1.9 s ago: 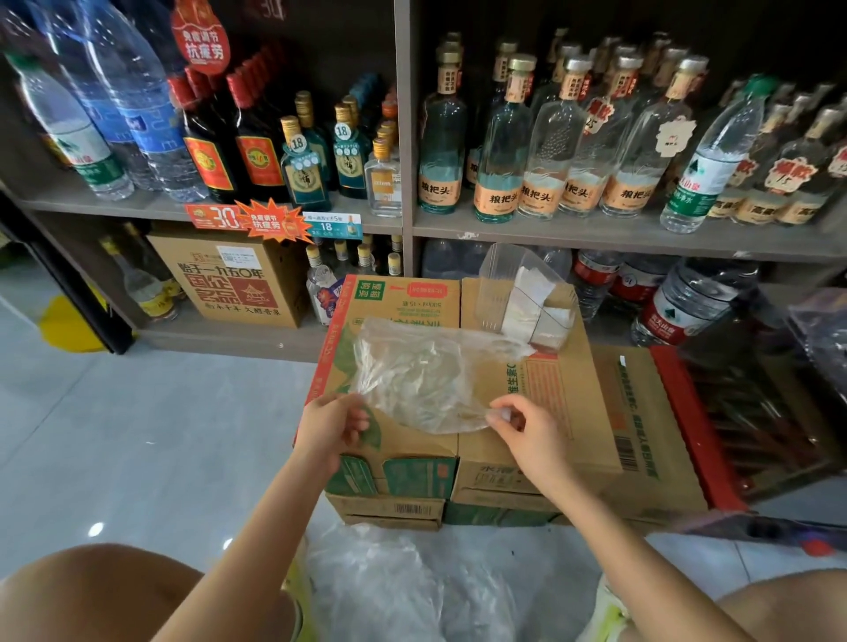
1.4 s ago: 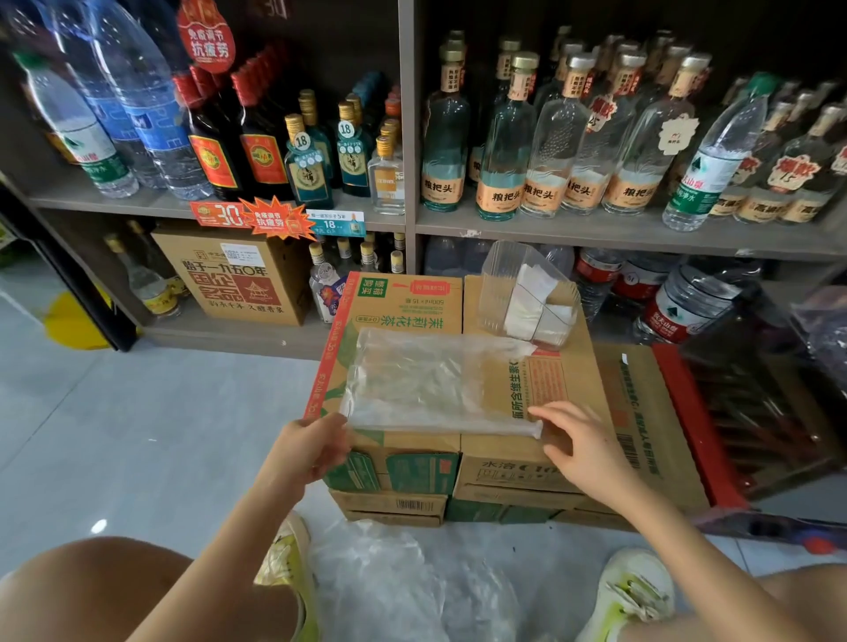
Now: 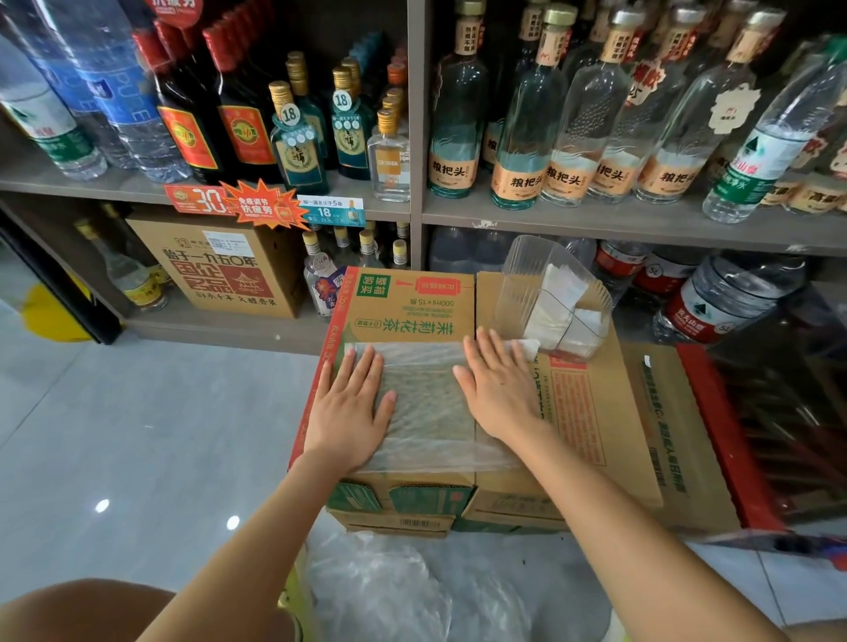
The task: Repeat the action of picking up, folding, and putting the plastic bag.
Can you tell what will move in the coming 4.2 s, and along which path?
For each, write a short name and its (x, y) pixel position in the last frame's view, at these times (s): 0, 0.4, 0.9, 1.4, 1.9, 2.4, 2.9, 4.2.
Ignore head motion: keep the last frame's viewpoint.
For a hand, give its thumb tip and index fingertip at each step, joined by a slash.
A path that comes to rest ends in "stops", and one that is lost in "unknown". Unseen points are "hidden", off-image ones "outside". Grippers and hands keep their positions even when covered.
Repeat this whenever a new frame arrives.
thin translucent plastic bag: (423, 406) (422, 408) (432, 432) (426, 411) (440, 409) (429, 405) (451, 408) (439, 423)
left hand: (391, 390)/(375, 345) (376, 411)/(381, 400) (368, 489)/(369, 447) (353, 386)/(357, 392) (406, 399)/(406, 376) (422, 408)/(410, 367) (419, 413)/(410, 361) (380, 393)/(376, 394)
right hand: (456, 361)/(469, 327) (452, 495)/(452, 450) (485, 471)/(474, 468) (478, 380)/(476, 397) (480, 372)/(477, 391) (434, 403)/(437, 378) (536, 417)/(550, 374) (493, 400)/(486, 403)

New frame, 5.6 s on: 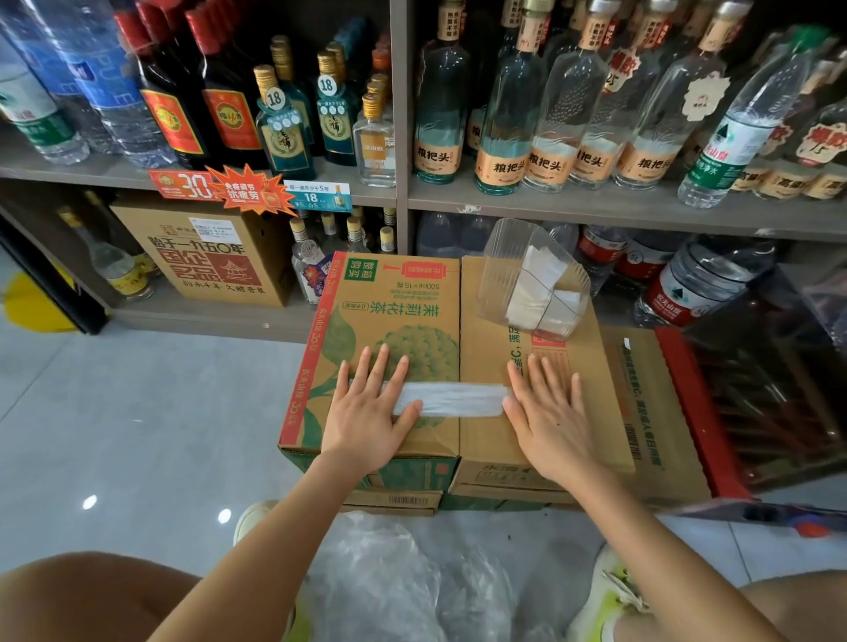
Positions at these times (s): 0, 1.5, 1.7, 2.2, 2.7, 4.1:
thin translucent plastic bag: (450, 400) (433, 357) (437, 367) (413, 409) stops
left hand: (417, 399)/(402, 349) (429, 380)/(434, 377) (433, 402)/(430, 381) (410, 376)/(384, 354) (383, 365)/(368, 348) (418, 417)/(417, 381)
right hand: (511, 396)/(513, 357) (439, 360)/(434, 359) (442, 377)/(442, 377) (432, 416)/(432, 418) (443, 400)/(436, 386) (432, 408)/(434, 377)

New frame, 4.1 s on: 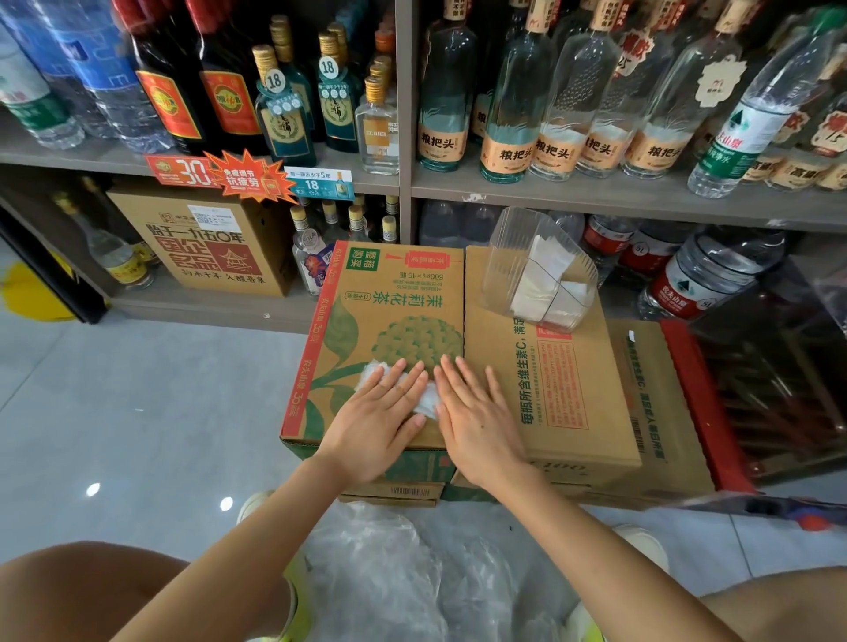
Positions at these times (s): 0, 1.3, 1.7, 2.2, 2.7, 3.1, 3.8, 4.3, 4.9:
thin translucent plastic bag: (421, 396) (422, 383) (435, 408) (452, 377) (449, 397) (505, 363) (572, 292) (571, 297) (562, 303)
clear plastic container: (541, 270) (541, 270) (541, 270) (541, 270) (541, 270) (541, 270) (539, 265) (530, 276) (522, 281)
left hand: (423, 408)/(421, 372) (405, 397)/(383, 354) (441, 401)/(442, 380) (442, 378)/(440, 374) (445, 404)/(440, 360) (496, 364)/(488, 324) (532, 254)/(502, 217) (522, 282)/(508, 236) (521, 283)/(507, 237)
right hand: (437, 399)/(438, 367) (457, 381)/(459, 389) (477, 371)/(483, 370) (458, 387)/(464, 373) (484, 384)/(467, 367) (513, 362)/(516, 356) (579, 284)/(581, 278) (579, 288)/(587, 265) (550, 307)/(559, 278)

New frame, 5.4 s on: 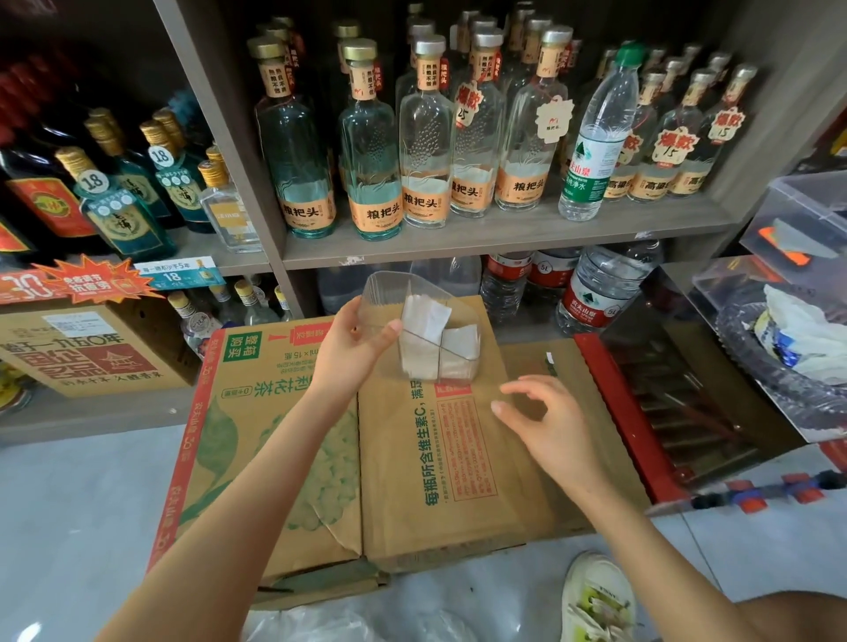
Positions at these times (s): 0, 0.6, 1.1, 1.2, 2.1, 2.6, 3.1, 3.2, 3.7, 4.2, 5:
thin translucent plastic bag: hidden outside outside outside outside (317, 609) (335, 622) (340, 624) outside outside outside
left hand: (402, 318)/(365, 289) (229, 521)/(214, 474) (228, 510)/(220, 477) (226, 513)/(218, 478) (224, 519)/(219, 474) (303, 620)/(291, 590) (254, 547)/(229, 575) (257, 541)/(233, 575) (162, 515)/(153, 596) (107, 509)/(81, 608) (256, 515)/(253, 545)
right hand: (491, 406)/(495, 390) outside/(380, 635) outside/(388, 614) (356, 638)/(379, 607) outside (369, 519)/(365, 518) (445, 476)/(457, 469) (454, 453)/(475, 423) (332, 555)/(318, 516) (331, 542)/(325, 508) (314, 535)/(328, 468)

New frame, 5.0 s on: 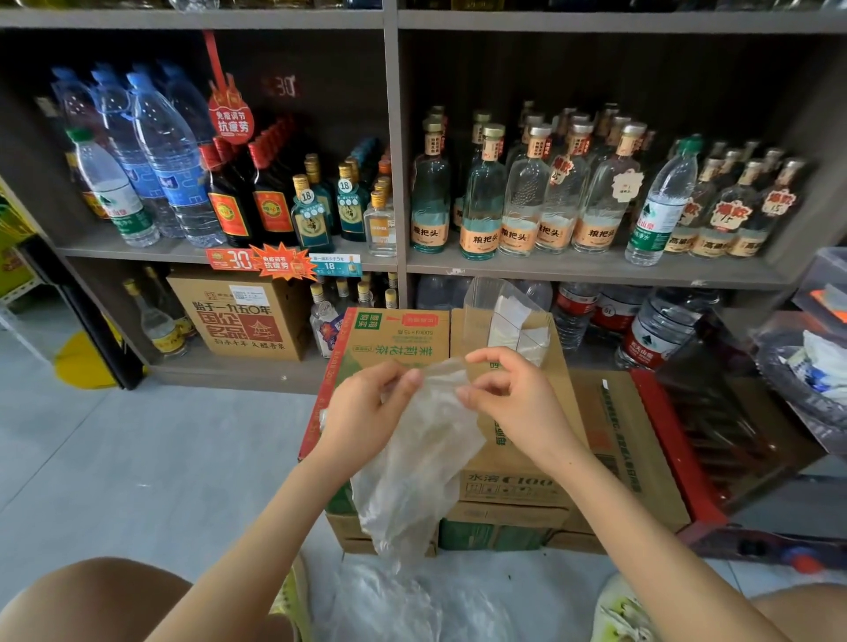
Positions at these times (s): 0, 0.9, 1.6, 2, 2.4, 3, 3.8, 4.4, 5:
thin translucent plastic bag: (417, 457) (369, 422) (363, 428) (368, 416) (395, 394) (392, 404) (401, 416) (406, 408) (404, 403)
left hand: (423, 369)/(416, 387) (289, 341)/(301, 350) (306, 346)/(318, 355) (288, 351)/(296, 371) (330, 349)/(334, 374) (364, 429)/(354, 439) (336, 443)/(333, 444) (336, 424)/(325, 423) (385, 412)/(378, 383)
right hand: (452, 386)/(463, 354) (467, 408)/(470, 387) (396, 426)/(399, 400) (486, 374)/(481, 387) (438, 420)/(460, 389) (434, 435)/(438, 433) (500, 446)/(499, 422) (523, 411)/(522, 396) (469, 419)/(478, 391)

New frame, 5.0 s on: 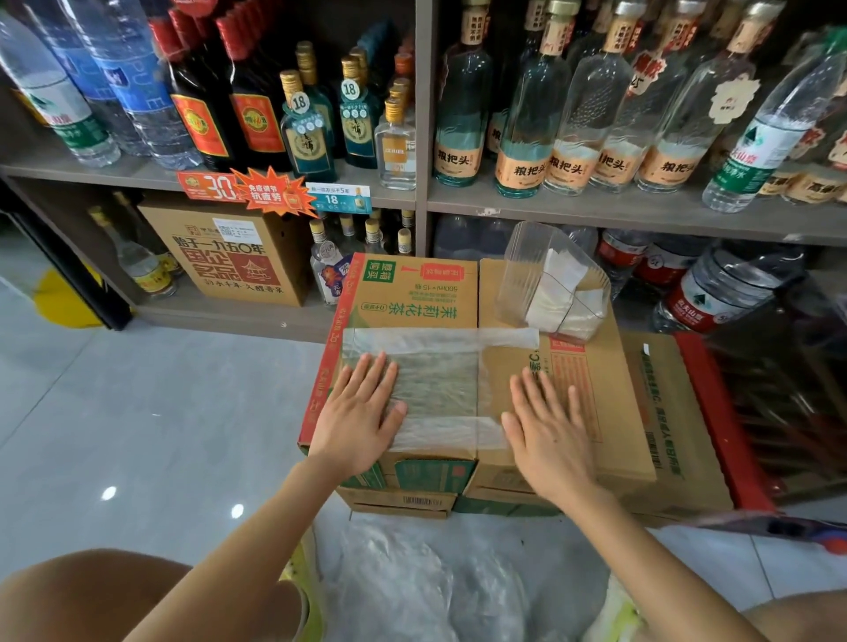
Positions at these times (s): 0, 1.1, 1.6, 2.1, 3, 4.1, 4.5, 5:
thin translucent plastic bag: (426, 387) (421, 396) (435, 406) (432, 387) (436, 384) (467, 416) (453, 412) (475, 412)
left hand: (404, 398)/(393, 354) (383, 451)/(378, 427) (375, 422)/(369, 407) (372, 360)/(361, 353) (429, 389)/(420, 349) (418, 408)/(410, 406) (395, 388)/(396, 388) (452, 395)/(442, 365)
right hand: (508, 411)/(515, 369) (464, 474)/(457, 450) (481, 414)/(471, 412) (479, 361)/(471, 367) (440, 388)/(439, 357) (519, 418)/(513, 424) (507, 386)/(498, 389) (508, 388)/(497, 394)

